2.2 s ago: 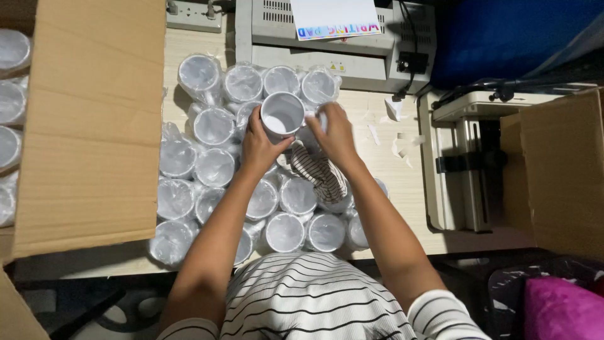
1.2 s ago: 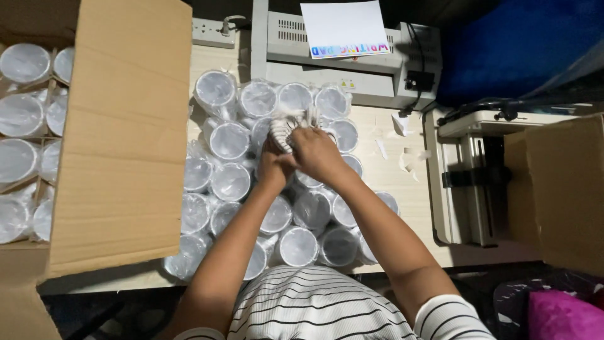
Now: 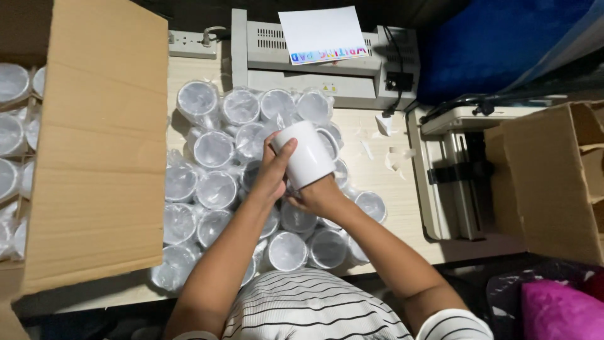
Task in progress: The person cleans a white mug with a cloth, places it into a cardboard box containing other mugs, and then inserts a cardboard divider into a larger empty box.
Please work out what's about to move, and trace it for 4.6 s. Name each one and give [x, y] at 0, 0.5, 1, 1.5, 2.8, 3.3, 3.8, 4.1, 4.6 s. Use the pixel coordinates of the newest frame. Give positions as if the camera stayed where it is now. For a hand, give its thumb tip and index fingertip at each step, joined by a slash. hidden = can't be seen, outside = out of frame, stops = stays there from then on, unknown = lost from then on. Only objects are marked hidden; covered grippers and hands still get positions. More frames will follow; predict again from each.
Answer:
white ceramic mug: [304, 154] [303, 151] [304, 154] [312, 155] [315, 156] [325, 153] [322, 150] [312, 152] [298, 144]
striped cloth: [294, 191] [306, 191] [320, 190] hidden [323, 202] [348, 197] [318, 196] [340, 184] [333, 165]
left hand: [292, 142]/[283, 131] [277, 143]/[282, 126] [279, 150]/[275, 122] [290, 141]/[277, 116] [282, 149]/[285, 114] [296, 162]/[285, 114] [298, 150]/[275, 115] [273, 157]/[279, 120] [261, 133]/[281, 130]
right hand: [287, 197]/[287, 171] [288, 199]/[294, 157] [356, 163]/[305, 149] [294, 210]/[292, 164] [368, 186]/[315, 154] [393, 159]/[328, 138] [341, 184]/[322, 145] [358, 145]/[320, 138] [355, 129]/[320, 135]

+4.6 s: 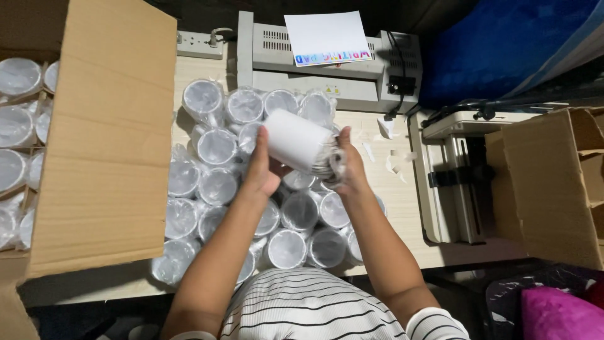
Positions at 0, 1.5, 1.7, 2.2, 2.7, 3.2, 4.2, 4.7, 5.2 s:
white ceramic mug: [296, 142] [306, 171] [304, 175] [300, 157] [311, 164] [313, 171] [316, 150] [296, 147] [309, 150]
striped cloth: [330, 161] [335, 166] [332, 167] [333, 154] [346, 166] [347, 150] [362, 136] [341, 152] [353, 145]
left hand: [259, 131]/[279, 128] [292, 173]/[282, 112] [284, 176]/[283, 113] [315, 169]/[274, 131] [320, 178]/[288, 131] [312, 177]/[297, 132] [310, 165]/[281, 126] [303, 155]/[279, 127] [329, 178]/[276, 133]
right hand: [353, 126]/[318, 133] [333, 154]/[315, 143] [327, 150]/[312, 138] [335, 144]/[328, 140] [334, 145]/[324, 139] [329, 145]/[337, 132] [354, 134]/[357, 120] [331, 157]/[336, 139] [345, 144]/[345, 132]

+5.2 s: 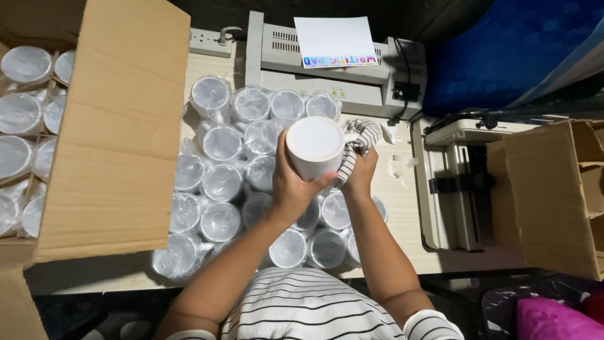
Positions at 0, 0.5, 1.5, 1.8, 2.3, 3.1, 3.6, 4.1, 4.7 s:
white ceramic mug: [315, 148] [301, 151] [314, 168] [324, 162] [328, 169] [314, 162] [326, 153] [306, 146] [318, 157]
striped cloth: [358, 145] [349, 156] [349, 156] [358, 158] [355, 153] [347, 154] [353, 178] [343, 154] [346, 128]
left hand: [335, 177]/[283, 131] [295, 151]/[284, 131] [292, 155]/[308, 146] [315, 163]/[303, 143] [333, 201]/[315, 142] [316, 175]/[310, 140] [291, 144]/[295, 139] [318, 166]/[287, 119] [283, 141]/[334, 156]
right hand: [350, 144]/[350, 132] [348, 148]/[338, 134] [335, 146]/[324, 143] [355, 142]/[342, 132] [329, 132]/[322, 135] [335, 151]/[323, 146] [338, 145]/[318, 138] [332, 153]/[332, 130] [330, 123]/[329, 118]

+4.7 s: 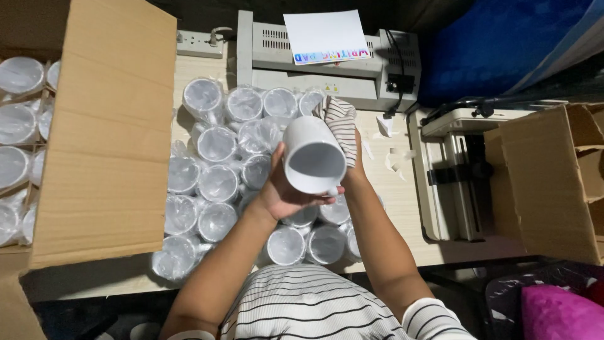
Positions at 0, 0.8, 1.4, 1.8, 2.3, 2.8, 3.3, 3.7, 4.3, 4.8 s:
white ceramic mug: [313, 156] [286, 141] [296, 138] [304, 151] [303, 156] [297, 153] [293, 147] [286, 145] [294, 148] [317, 145]
striped cloth: [341, 126] [342, 170] [305, 180] [315, 198] [308, 193] [294, 199] [282, 188] [282, 194] [293, 194] [303, 197]
left hand: [278, 141]/[329, 154] [253, 138]/[295, 140] [280, 148]/[287, 137] [292, 166]/[287, 139] [287, 157]/[294, 142] [276, 155]/[291, 139] [286, 149]/[281, 129] [290, 147]/[272, 127] [291, 153]/[284, 127] [250, 145]/[278, 131]
right hand: [325, 122]/[324, 117] [345, 170]/[339, 154] [297, 200]/[289, 172] [339, 166]/[311, 153] [293, 198]/[295, 155] [286, 208]/[285, 158] [281, 197]/[284, 168] [269, 209]/[272, 173] [289, 210]/[282, 164] [292, 189]/[299, 154]

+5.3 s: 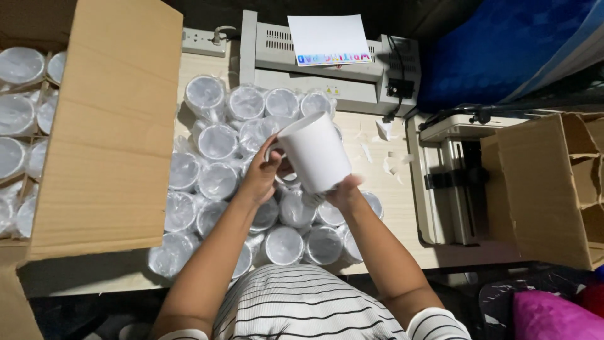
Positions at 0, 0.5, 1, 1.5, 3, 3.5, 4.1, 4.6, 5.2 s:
white ceramic mug: [314, 152] [305, 141] [313, 136] [313, 138] [328, 133] [300, 147] [300, 149] [306, 148] [296, 141]
striped cloth: [314, 198] [315, 193] [315, 188] [316, 185] [333, 179] hidden hidden hidden [327, 184]
left hand: [273, 154]/[285, 134] [298, 140]/[286, 122] [305, 132]/[302, 122] [308, 139]/[304, 120] [275, 137]/[289, 133] [287, 143]/[285, 137] [281, 138]/[283, 131] [274, 138]/[284, 130] [267, 144]/[276, 129]
right hand: [361, 180]/[304, 147] [284, 178]/[291, 146] [291, 169]/[300, 142] [342, 151]/[320, 134] [340, 143]/[333, 124] [289, 180]/[290, 150] [283, 192]/[284, 154] [294, 174]/[296, 148] [334, 143]/[323, 164]

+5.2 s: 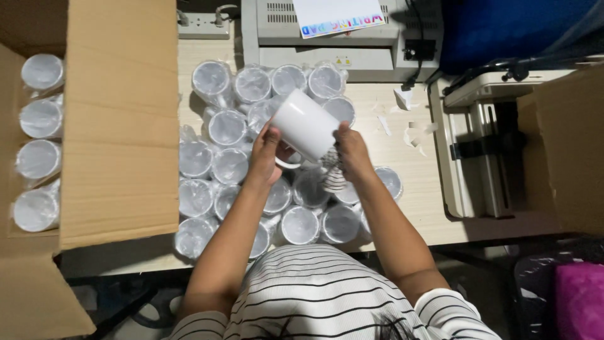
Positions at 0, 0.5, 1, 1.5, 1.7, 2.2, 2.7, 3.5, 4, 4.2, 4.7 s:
white ceramic mug: [305, 125] [296, 115] [366, 143] [335, 159] [311, 164] [320, 139] [305, 137] [333, 120] [334, 107] [321, 113] [304, 125]
striped cloth: [332, 170] [343, 178] [326, 189] stops
clear plastic bag: [264, 113] [264, 113] [264, 113] [297, 118] [300, 113] [286, 103] [287, 113] [309, 111] [304, 102] [306, 108] [287, 115]
left hand: [272, 131]/[283, 114] [259, 122]/[284, 114] [335, 151]/[332, 122] [284, 136]/[307, 113] [292, 139]/[308, 116] [285, 157]/[306, 125] [324, 156]/[353, 151] [320, 162]/[321, 157] [324, 157]/[295, 131] [324, 129]/[300, 90] [258, 91]/[279, 83]
right hand: [345, 124]/[336, 146] [349, 152]/[348, 159] [369, 141]/[351, 133] [342, 146]/[342, 138] [323, 152]/[323, 143] [340, 133]/[336, 121] [324, 135]/[326, 133] [337, 118]/[326, 110] [344, 107]/[348, 92] [345, 107]/[339, 101] [309, 110]/[314, 104]

